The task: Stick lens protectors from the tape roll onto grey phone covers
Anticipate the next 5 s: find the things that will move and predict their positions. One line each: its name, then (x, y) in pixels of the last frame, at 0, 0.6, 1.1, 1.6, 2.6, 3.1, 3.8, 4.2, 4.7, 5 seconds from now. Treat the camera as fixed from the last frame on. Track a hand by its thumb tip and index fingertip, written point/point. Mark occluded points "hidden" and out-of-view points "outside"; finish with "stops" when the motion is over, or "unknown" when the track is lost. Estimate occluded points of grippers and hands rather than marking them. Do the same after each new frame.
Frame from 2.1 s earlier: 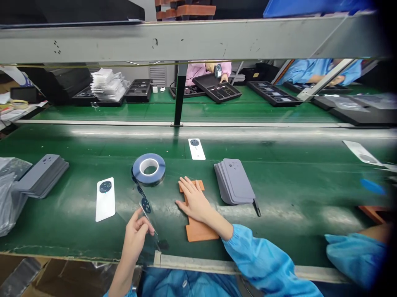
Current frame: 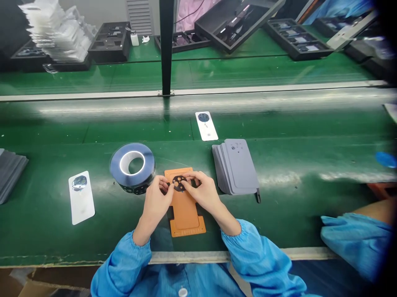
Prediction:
grey and white phone cover: (241, 163) (241, 163) (241, 163) (241, 163) (247, 164) (185, 204) (182, 201) (182, 205) (174, 220) (159, 213)
round black lens protector: (179, 183) (180, 182) (180, 183) (181, 182) (179, 184) hidden hidden hidden hidden (157, 192)
left hand: (172, 184)/(168, 183) (171, 185)/(169, 185) (172, 184)/(169, 185) (172, 185)/(169, 187) (170, 186)/(170, 187) (175, 204)/(171, 198) (174, 209)/(175, 195) (176, 208)/(177, 194) (169, 200)/(170, 189) (161, 192)/(155, 177)
right hand: (184, 181)/(182, 177) (185, 181)/(183, 178) (185, 181)/(183, 178) (189, 179)/(188, 176) (251, 146)/(254, 132) (189, 187)/(185, 176) (189, 194)/(174, 180) (192, 202)/(188, 185) (189, 213)/(184, 195) (179, 213)/(175, 192)

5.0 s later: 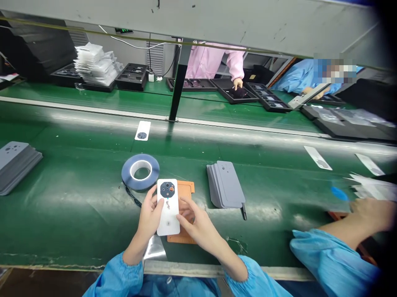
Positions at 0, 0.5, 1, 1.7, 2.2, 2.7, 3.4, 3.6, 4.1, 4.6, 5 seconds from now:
blue tape roll with lens protector strip: (141, 172) (141, 172) (146, 172) (153, 178) stops
grey and white phone cover: (168, 207) (188, 145) (197, 149) stops
round black lens protector: (167, 190) (187, 136) (196, 142) stops
round black lens protector: hidden hidden hidden (156, 224) (152, 224) (184, 194) stops
left hand: (165, 196)/(159, 184) (142, 196)/(129, 182) (134, 199)/(132, 185) (152, 208)/(153, 204) (151, 206)/(152, 203) (136, 213)/(128, 204) (177, 206)/(179, 193) (177, 206)/(180, 193) (178, 206)/(180, 193) (177, 206)/(179, 196) (175, 203)/(170, 190)
right hand: (178, 216)/(176, 199) (193, 149)/(195, 144) (173, 179)/(170, 177) (158, 232)/(152, 219) (160, 230)/(154, 224) (187, 192)/(187, 191) (188, 191)/(186, 186) (188, 191)/(186, 186) (191, 191)/(189, 187) (214, 185)/(208, 178) (225, 170)/(225, 159)

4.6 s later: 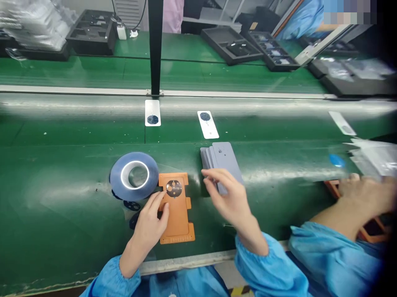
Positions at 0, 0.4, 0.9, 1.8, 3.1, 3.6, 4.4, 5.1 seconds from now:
blue tape roll with lens protector strip: (135, 175) (135, 175) (135, 175) (135, 175) (135, 175) (123, 169) (128, 176) (129, 175)
grey and white phone cover: (227, 161) (227, 168) (183, 211) (176, 212) (158, 149) (190, 122) stops
round black lens protector: (174, 188) (174, 188) (174, 188) hidden (154, 134) (187, 114) stops
round black lens protector: hidden hidden hidden hidden hidden hidden (139, 212) (141, 223)
left hand: (166, 204)/(168, 191) (163, 202)/(157, 185) (158, 208)/(151, 192) (166, 220)/(163, 198) (123, 216)/(112, 203) (120, 207)/(118, 194) (137, 217)/(143, 208) (134, 212)/(138, 222)
right hand: (208, 178)/(200, 171) (220, 153)/(220, 140) (187, 190)/(181, 178) (175, 203)/(167, 188) (171, 151)/(168, 141) (156, 165)/(153, 162) (147, 214)/(143, 205) (147, 234)/(146, 236)

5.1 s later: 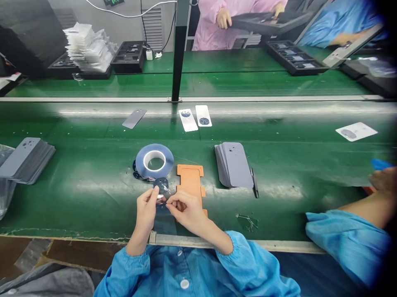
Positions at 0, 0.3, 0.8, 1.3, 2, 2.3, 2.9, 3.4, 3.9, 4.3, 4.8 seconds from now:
grey and white phone cover: (238, 164) (238, 164) (238, 164) (238, 164) (238, 164) (238, 164) (237, 165) (230, 170) (194, 195) (192, 195) (190, 194)
round black lens protector: (163, 196) (188, 189) (190, 176) (191, 176) (192, 176) (192, 176) (190, 178) (190, 178) hidden hidden hidden
left hand: (158, 188)/(161, 197) (140, 186)/(127, 176) (180, 181)/(179, 185) (183, 179)/(180, 187) (184, 179)/(179, 187) (183, 180)/(179, 188) (181, 182)/(179, 189) (180, 185)/(181, 188) (188, 203)/(183, 185) (185, 202)/(183, 185) (184, 202)/(184, 185)
right hand: (168, 205)/(167, 207) (191, 189)/(196, 192) (195, 175)/(194, 171) (196, 176)/(193, 170) (199, 175)/(197, 171) (201, 177)/(198, 175) (231, 148)/(233, 141) (233, 151)/(230, 142) (194, 179)/(187, 173) (192, 181)/(186, 174) (188, 195)/(185, 178)

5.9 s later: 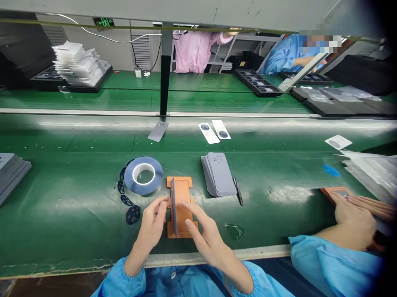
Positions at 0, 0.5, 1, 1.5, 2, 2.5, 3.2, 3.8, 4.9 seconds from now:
blue tape roll with lens protector strip: (144, 175) (144, 175) (145, 175) (140, 168) (138, 165) stops
grey and white phone cover: (174, 207) (176, 184) (181, 141) (215, 144) stops
round black lens protector: hidden (173, 169) (180, 133) (212, 138) stops
round black lens protector: hidden hidden hidden (138, 213) (149, 212) (178, 215) (182, 186) stops
left hand: (166, 202)/(170, 199) (160, 201)/(160, 194) (130, 199)/(127, 189) (146, 209)/(146, 203) (149, 201)/(153, 200) (126, 200)/(113, 193) (173, 190)/(169, 191) stops
right hand: (187, 219)/(180, 202) (187, 190)/(185, 176) (188, 153)/(189, 146) (159, 185)/(156, 174) (157, 224)/(151, 212) (181, 210)/(179, 213) (184, 187)/(183, 185) (185, 187)/(183, 184) (189, 187)/(187, 184)

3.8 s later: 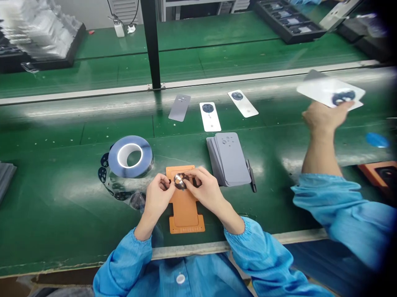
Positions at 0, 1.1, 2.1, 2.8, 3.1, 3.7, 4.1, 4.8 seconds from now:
grey and white phone cover: (233, 158) (233, 158) (233, 158) (183, 207) (181, 204) (181, 202) (181, 207) (163, 214)
round black lens protector: (181, 181) (181, 181) (176, 185) (176, 185) hidden hidden hidden (155, 197)
left hand: (173, 184)/(168, 185) (173, 185)/(169, 186) (170, 184)/(166, 185) (169, 189)/(168, 178) (177, 202)/(167, 178) (174, 201)/(168, 178) (170, 198)/(162, 179) (163, 203)/(161, 187)
right hand: (186, 179)/(184, 175) (191, 178)/(188, 175) (224, 145)/(228, 130) (185, 190)/(180, 180) (185, 191)/(176, 175) (185, 193)/(173, 175) (194, 192)/(189, 177) (177, 213)/(171, 195)

